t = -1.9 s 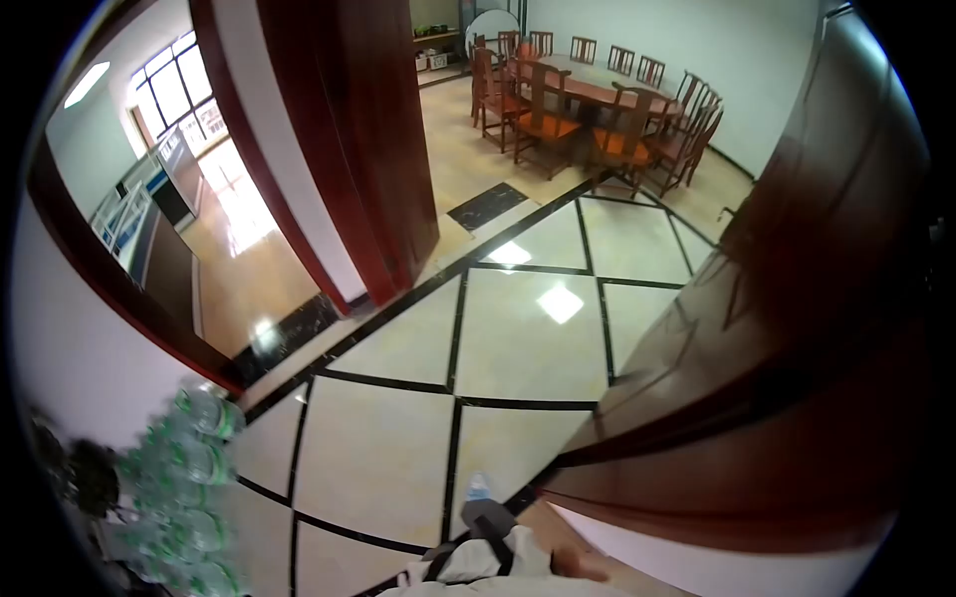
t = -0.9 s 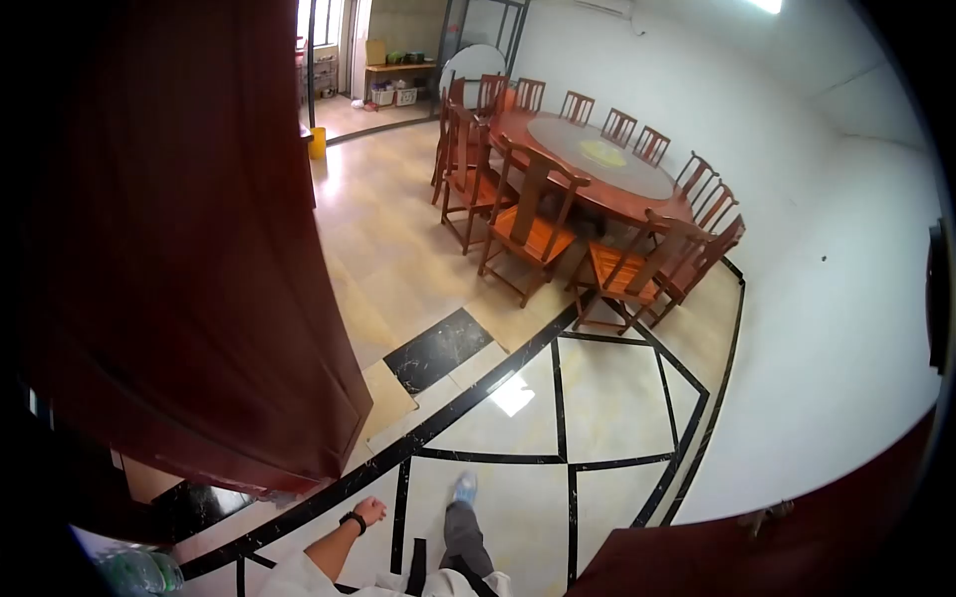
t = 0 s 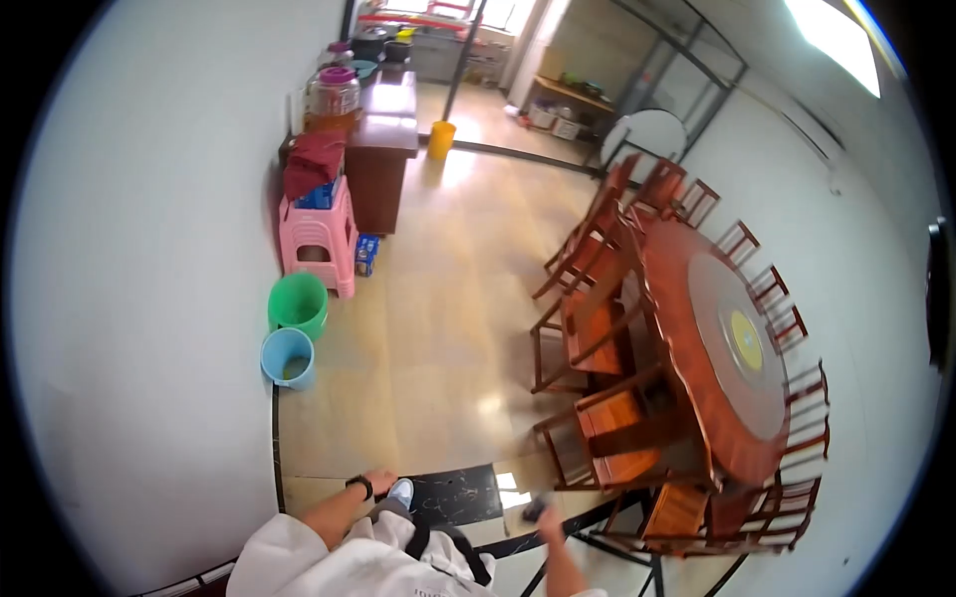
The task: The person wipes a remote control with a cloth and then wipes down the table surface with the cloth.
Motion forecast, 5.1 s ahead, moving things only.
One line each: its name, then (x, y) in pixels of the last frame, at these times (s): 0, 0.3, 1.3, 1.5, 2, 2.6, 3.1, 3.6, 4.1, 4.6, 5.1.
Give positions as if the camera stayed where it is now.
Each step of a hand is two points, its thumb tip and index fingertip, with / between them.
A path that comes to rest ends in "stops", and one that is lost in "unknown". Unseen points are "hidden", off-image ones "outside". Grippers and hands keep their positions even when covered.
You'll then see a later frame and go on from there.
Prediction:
dark gray cloth: (535, 509) (509, 392) (453, 144) (424, 132) (369, 117) (368, 121) (405, 144) (396, 143) (376, 133) (361, 128) hidden
left hand: (393, 481)/(390, 487) (387, 415)/(385, 422) (372, 167)/(375, 174) (365, 169)/(369, 180) (366, 171)/(369, 183) (365, 164)/(370, 171) (360, 166)/(359, 177) stops
right hand: (547, 501)/(550, 495) (509, 460)/(510, 465) (446, 135)/(455, 136) (417, 124)/(423, 126) (365, 118)/(368, 116) (362, 122)/(364, 121) (401, 146)/(403, 143) (393, 145)/(394, 141) (372, 135)/(374, 132) (357, 130)/(360, 127) (355, 136)/(352, 131)

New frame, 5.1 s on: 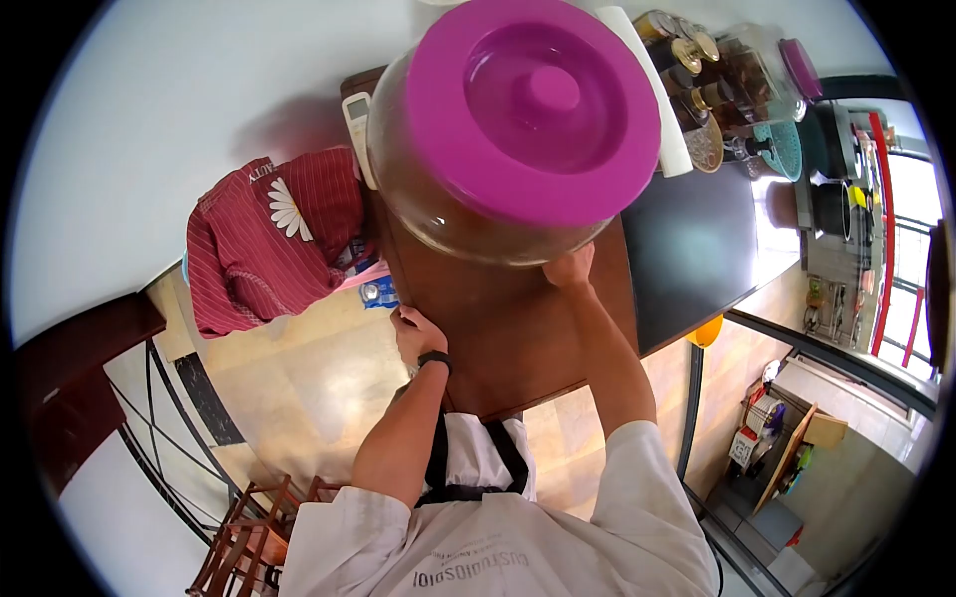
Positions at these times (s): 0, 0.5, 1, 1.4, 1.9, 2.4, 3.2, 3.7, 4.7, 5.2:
dark gray cloth: hidden hidden hidden (554, 255) (535, 378) (539, 374) (539, 374) (538, 395) (479, 379) (560, 364)
white remote control: (360, 137) (360, 137) (360, 137) (360, 137) (360, 137) (373, 138) (375, 152) (456, 335) (483, 376) (474, 380)
left hand: (402, 306)/(401, 309) (402, 306)/(402, 308) (403, 307)/(404, 309) (405, 307)/(402, 308) (404, 252)/(385, 254) (388, 172)/(377, 185) (382, 178)/(377, 178) (447, 357)/(447, 345) (458, 386)/(464, 353) (458, 390)/(452, 352)
right hand: (535, 243)/(548, 226) (544, 227)/(552, 209) (556, 194)/(564, 178) (540, 249)/(551, 240) (528, 371)/(540, 372) (526, 369)/(539, 370) (527, 369)/(540, 368) (530, 393)/(551, 377) (484, 383)/(488, 369) (573, 364)/(588, 351)

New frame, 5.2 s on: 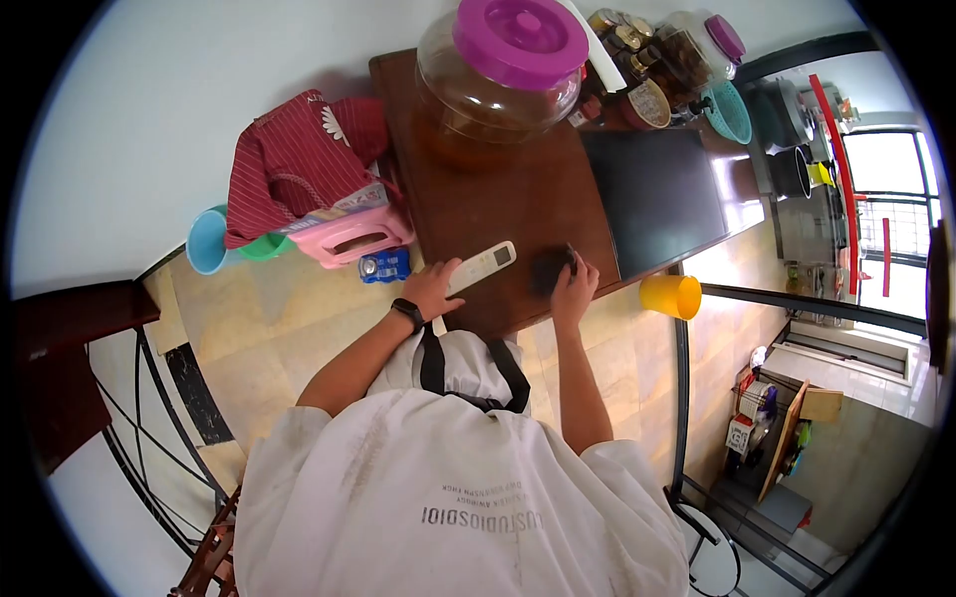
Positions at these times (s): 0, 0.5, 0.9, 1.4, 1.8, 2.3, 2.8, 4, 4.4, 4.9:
dark gray cloth: (551, 270) (553, 268) (540, 259) (542, 258) (538, 260) (543, 255) (546, 253) (548, 248) (547, 246) (563, 240)
white remote control: (478, 269) (478, 260) (477, 259) (478, 255) (479, 252) (481, 245) stops
left hand: (461, 299)/(455, 261) (471, 281)/(473, 249) (474, 275)/(478, 245) (475, 272)/(478, 243) (475, 272)/(477, 243) (476, 266)/(477, 236) stops
right hand: (563, 268)/(574, 256) (534, 294)/(541, 291) (499, 264)/(504, 264) (502, 256)/(508, 257) (500, 264)/(502, 263) (501, 244)/(505, 246) (506, 243)/(509, 245) (500, 220)/(507, 220) (505, 219)/(510, 220) (530, 229)/(537, 231)

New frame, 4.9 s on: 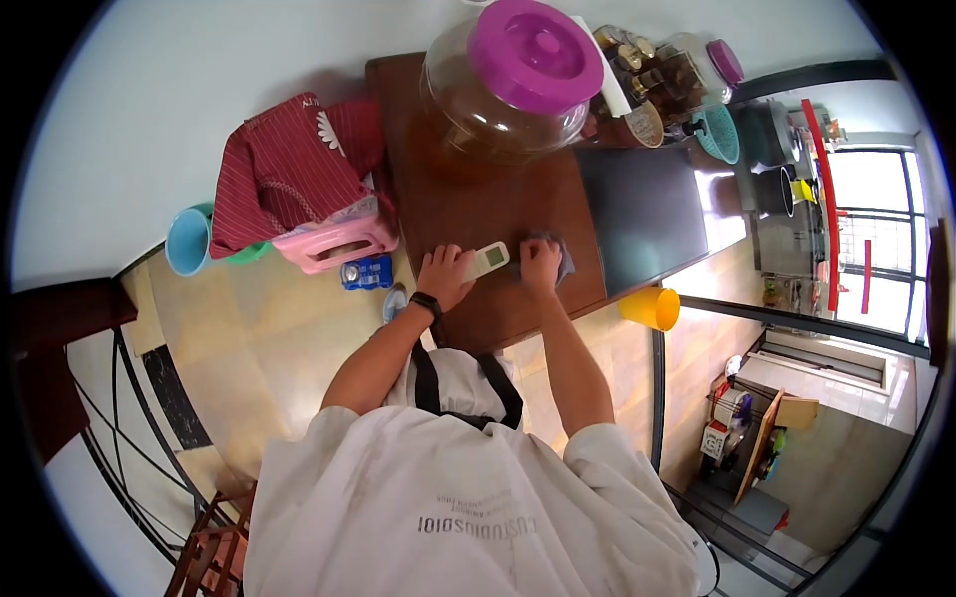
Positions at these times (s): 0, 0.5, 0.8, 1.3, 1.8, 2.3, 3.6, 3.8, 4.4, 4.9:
dark gray cloth: (554, 258) (532, 307) (538, 299) (533, 298) (532, 297) (531, 294) (539, 296) (529, 296) stops
white remote control: (475, 264) (465, 274) (463, 282) (464, 283) (463, 283) (460, 281) (466, 271) stops
left hand: (469, 283)/(472, 252) (458, 288)/(464, 262) (461, 296)/(466, 269) (460, 295)/(464, 271) (460, 296)/(464, 270) (460, 293)/(465, 266) (463, 284)/(464, 257) stops
right hand: (522, 246)/(528, 248) (525, 302)/(527, 303) (489, 284)/(495, 286) (478, 293)/(483, 293) (477, 288)/(481, 286) (475, 274)/(480, 274) (488, 283)/(491, 283) (478, 282)/(482, 282) stops

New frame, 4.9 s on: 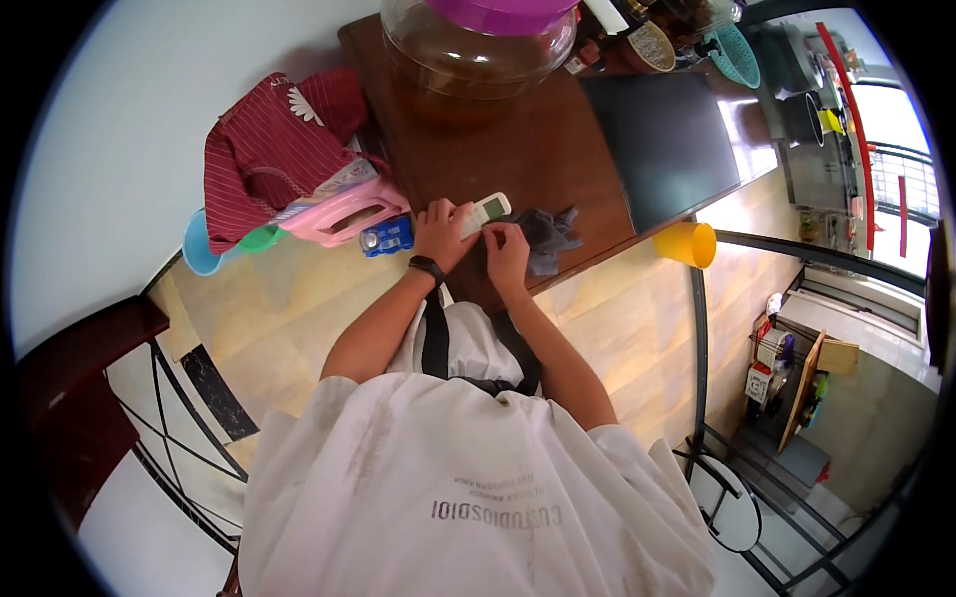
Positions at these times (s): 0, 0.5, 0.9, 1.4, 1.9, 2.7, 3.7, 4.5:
dark gray cloth: (545, 237) (547, 238) (547, 237) (547, 238) (547, 237) (549, 234) (546, 223) (492, 240)
left hand: (474, 233)/(469, 205) (474, 233)/(470, 204) (474, 234)/(469, 205) (474, 233)/(469, 205) (474, 232)/(468, 204) (474, 232)/(468, 203) (470, 235)/(463, 200) (443, 209)/(466, 214)
right hand: (491, 226)/(495, 226) (495, 223)/(498, 221) (496, 224)/(499, 219) (496, 220)/(500, 219) (496, 222)/(500, 220) (500, 210)/(504, 210) (498, 179)/(506, 180) (466, 278)/(466, 267)

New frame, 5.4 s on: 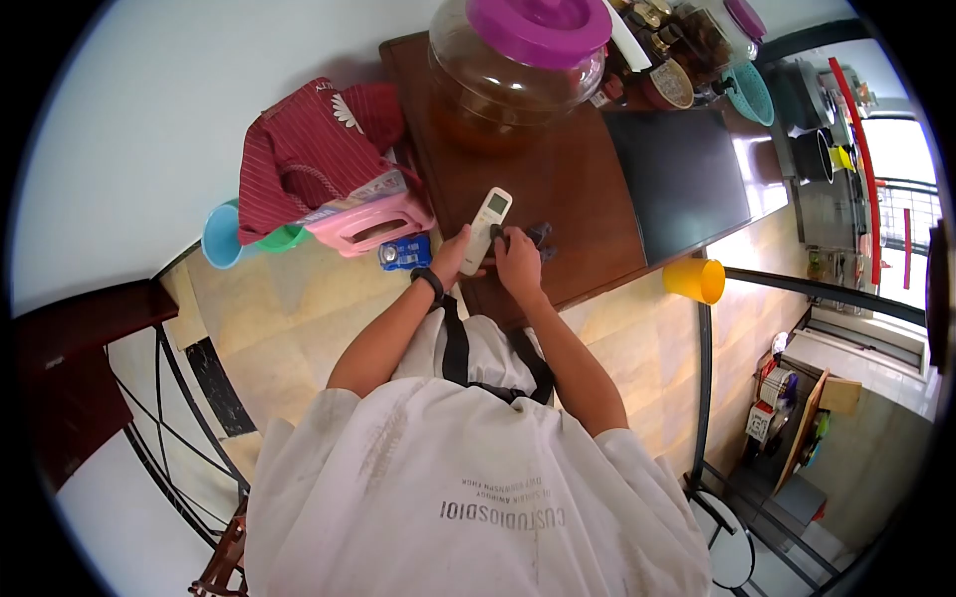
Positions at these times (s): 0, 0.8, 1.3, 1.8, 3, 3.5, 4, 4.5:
dark gray cloth: (527, 242) (512, 261) (516, 286) (506, 261) (510, 248) (521, 273) (528, 264) (511, 272)
white remote control: (484, 231) (481, 231) (511, 233) (542, 262) (499, 247) (521, 238) (518, 247) (494, 243)
left hand: (468, 226)/(485, 238) (464, 226)/(490, 233) (493, 246)/(493, 244) (509, 249)/(514, 241) (501, 231)/(505, 225) (518, 243)/(507, 231) (520, 242)/(508, 236) (503, 239)/(498, 235)
right hand: (496, 244)/(502, 238) (479, 292)/(482, 284) (520, 253)/(512, 249) (556, 262)/(528, 267) (511, 254)/(520, 254) (542, 271)/(542, 257) (524, 272)/(531, 261) (528, 267)/(532, 256)

